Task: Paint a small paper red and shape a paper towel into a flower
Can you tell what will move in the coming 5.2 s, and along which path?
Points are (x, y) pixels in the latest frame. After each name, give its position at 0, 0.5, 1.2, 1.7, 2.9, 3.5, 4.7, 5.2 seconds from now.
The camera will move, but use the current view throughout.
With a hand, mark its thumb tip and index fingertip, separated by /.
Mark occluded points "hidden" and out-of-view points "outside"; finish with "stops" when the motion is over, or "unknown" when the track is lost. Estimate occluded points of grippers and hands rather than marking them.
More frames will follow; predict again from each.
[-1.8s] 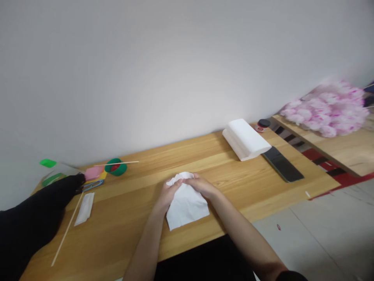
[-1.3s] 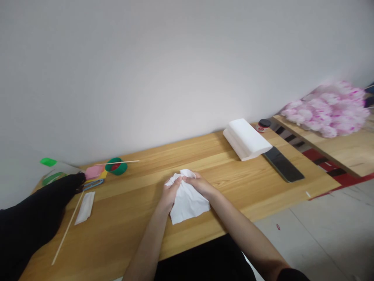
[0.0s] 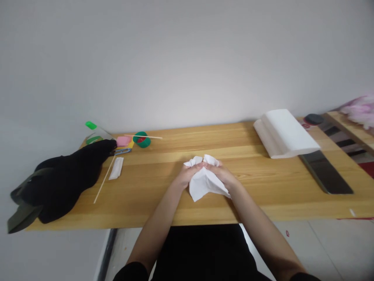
white paper towel sheet: (204, 178) (204, 174) (204, 177) (204, 175) (203, 175) (204, 166) (204, 171) (203, 173)
left hand: (205, 164)/(203, 164) (204, 158)/(203, 162) (207, 170)/(206, 165) (207, 169)/(205, 162) (206, 170)/(202, 162) (191, 155)/(202, 158) (203, 161)/(201, 158) (204, 163)/(201, 159)
right hand: (203, 165)/(201, 165) (203, 160)/(203, 162) (205, 174)/(204, 171) (204, 169)/(204, 167) (204, 174)/(201, 167) (208, 164)/(204, 156) (204, 160)/(203, 163) (202, 163)/(204, 166)

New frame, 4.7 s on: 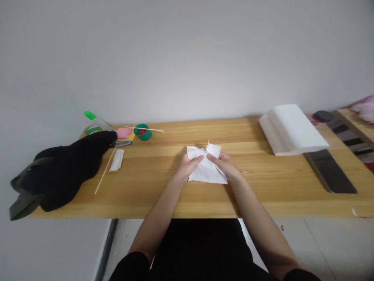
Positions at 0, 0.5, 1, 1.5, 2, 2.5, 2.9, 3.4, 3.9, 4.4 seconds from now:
right hand: (207, 155)/(205, 158) (205, 158)/(206, 160) (204, 156)/(204, 159) (205, 155)/(205, 156) (210, 152)/(212, 149) (209, 153)/(209, 153) (209, 153)/(210, 153) (209, 154)/(210, 155) (209, 156)/(209, 155) (204, 160)/(205, 156)

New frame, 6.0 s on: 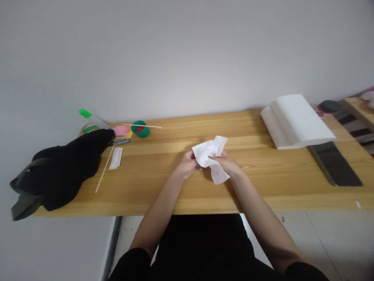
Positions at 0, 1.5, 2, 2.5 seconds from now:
white paper towel sheet: (211, 155) (202, 151) (204, 156) (205, 153)
left hand: (209, 160)/(205, 154) (204, 152)/(200, 152) (200, 149)/(197, 148) (206, 158)/(205, 148)
right hand: (204, 158)/(205, 156) (209, 149)/(209, 150) (210, 149)/(215, 150) (221, 143)/(209, 135)

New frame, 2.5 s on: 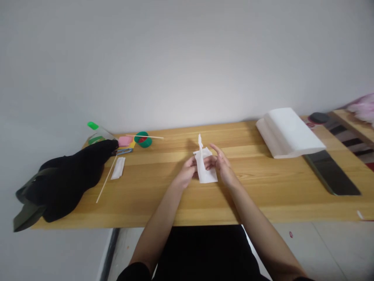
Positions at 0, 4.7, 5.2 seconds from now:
white paper towel sheet: (204, 162) (227, 213) (227, 209)
left hand: (205, 167)/(205, 157) (223, 223)/(227, 235) unknown
right hand: (218, 152)/(207, 145) (219, 213)/(217, 200) unknown

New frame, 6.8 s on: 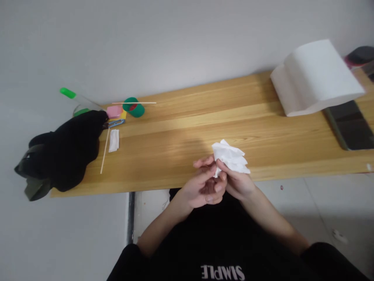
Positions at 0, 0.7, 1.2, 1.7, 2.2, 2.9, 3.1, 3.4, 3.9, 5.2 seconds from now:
white paper towel sheet: (230, 158) (224, 157) (210, 151) (209, 150) (212, 152) (204, 145) (210, 148) (221, 158) (233, 160) (227, 151)
left hand: (219, 165)/(222, 180) (211, 167)/(214, 174) (202, 161)/(207, 172) (203, 165)/(207, 173) (206, 166)/(209, 173) (211, 162)/(209, 169) (216, 168)/(213, 176) (217, 183)/(218, 189) (221, 185)/(223, 191) (222, 170)/(221, 182)
right hand: (217, 159)/(206, 164) (210, 163)/(204, 154) (222, 165)/(226, 141) (226, 167)/(218, 165) (221, 172)/(218, 159) (224, 166)/(218, 169) (221, 169)/(209, 169) (220, 176)/(208, 176) (221, 172)/(217, 180) (224, 167)/(217, 180)

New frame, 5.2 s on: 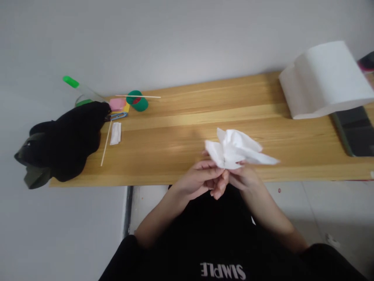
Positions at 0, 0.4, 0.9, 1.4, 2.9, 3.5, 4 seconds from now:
white paper towel sheet: (233, 149) (226, 146) (221, 145) (229, 145) (230, 152) (207, 139) (209, 143)
left hand: (227, 169)/(224, 181) (218, 160)/(222, 169) (212, 156)/(214, 164) (216, 158)/(216, 169) (219, 168)/(219, 172) (202, 151)/(204, 162) (205, 155)/(205, 166)
right hand: (229, 166)/(220, 178) (216, 155)/(219, 151) (216, 150)/(216, 150) (213, 154)/(213, 157) (214, 164)/(214, 165) (254, 160)/(252, 158) (239, 174)/(234, 170)

